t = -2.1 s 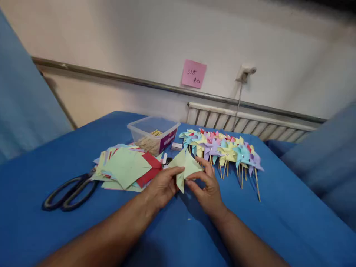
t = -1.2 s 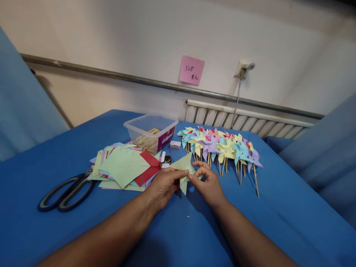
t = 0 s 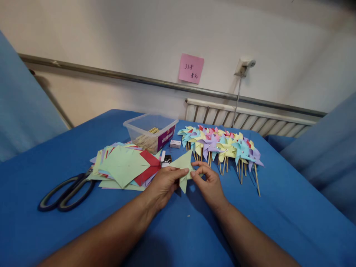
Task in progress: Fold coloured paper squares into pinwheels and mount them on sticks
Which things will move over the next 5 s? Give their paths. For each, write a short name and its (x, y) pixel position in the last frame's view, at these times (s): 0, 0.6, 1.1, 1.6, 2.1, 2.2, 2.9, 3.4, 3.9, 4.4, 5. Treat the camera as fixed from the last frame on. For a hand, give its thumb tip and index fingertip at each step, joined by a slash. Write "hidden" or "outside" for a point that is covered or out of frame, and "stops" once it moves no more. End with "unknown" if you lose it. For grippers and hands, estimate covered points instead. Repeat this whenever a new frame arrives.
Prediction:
light green paper pinwheel: (185, 168) (190, 175) (193, 176) (196, 172) (188, 169) (186, 165) (184, 165) (187, 167) (187, 168) stops
left hand: (192, 171)/(187, 174) (194, 177)/(193, 174) (193, 178)/(188, 174) (197, 174)/(197, 172) (189, 169)/(189, 163) (184, 166)/(185, 159) (185, 166)/(186, 160) (189, 170)/(189, 165) (191, 170)/(190, 169) (192, 172)/(191, 170) (192, 172)/(189, 173)
right hand: (192, 173)/(194, 180) (194, 170)/(193, 164) (190, 173)/(196, 167) (197, 167)/(203, 164) (197, 168)/(200, 160) (197, 169)/(202, 157) (190, 176)/(190, 175) (194, 172)/(195, 177) stops

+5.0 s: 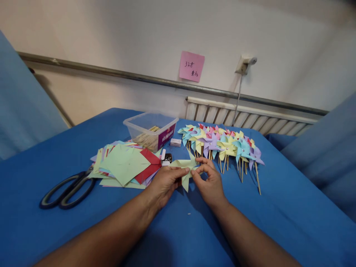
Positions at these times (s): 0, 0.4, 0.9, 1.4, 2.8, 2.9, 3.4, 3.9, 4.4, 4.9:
light green paper pinwheel: (187, 168) (189, 171) (192, 177) (195, 170) (187, 165) (187, 166) (189, 167) (189, 167) (188, 169) (190, 170)
left hand: (192, 170)/(189, 172) (192, 171)/(191, 172) (193, 176)/(187, 180) (195, 172)/(194, 168) (188, 166)/(189, 164) (190, 167)/(189, 165) (191, 168)/(190, 167) (192, 168)/(190, 167) stops
right hand: (194, 171)/(196, 177) (198, 165)/(201, 159) (191, 171)/(196, 165) (197, 165)/(203, 163) (195, 171)/(196, 176) (195, 172)/(196, 176) (196, 171)/(196, 176) (196, 171)/(196, 176) (195, 170)/(199, 162) (193, 169)/(197, 163)

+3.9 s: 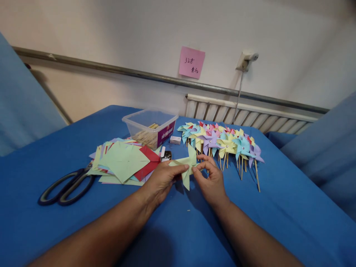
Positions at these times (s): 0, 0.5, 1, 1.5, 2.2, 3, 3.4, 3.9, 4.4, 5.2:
light green paper pinwheel: (189, 164) (188, 166) (189, 167) (189, 167) (161, 143) (159, 142) (161, 144) (168, 146) (174, 151) (176, 153)
left hand: (191, 166)/(190, 165) (191, 168)/(192, 164) (193, 169)/(191, 166) (192, 169)/(187, 170) (163, 145)/(159, 143) (161, 145)/(158, 144) (164, 145)/(158, 147) (170, 148)/(165, 149) (176, 152)/(171, 153) (179, 154)/(174, 155)
right hand: (195, 168)/(196, 173) (194, 167)/(198, 159) (192, 167)/(197, 161) (192, 167)/(196, 162) (171, 160)/(169, 158) (168, 157)/(167, 157) (180, 172)/(178, 173) (189, 173)/(187, 175) (187, 175)/(186, 178) (185, 173)/(186, 175)

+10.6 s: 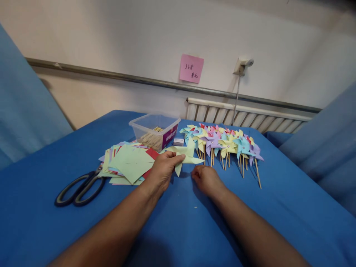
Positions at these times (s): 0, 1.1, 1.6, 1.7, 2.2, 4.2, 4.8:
right hand: (195, 176)/(192, 176) (196, 166)/(195, 164) (193, 176)/(189, 178) (193, 176)/(190, 178) (192, 174)/(189, 176) (190, 178)/(187, 182) (194, 174)/(190, 175)

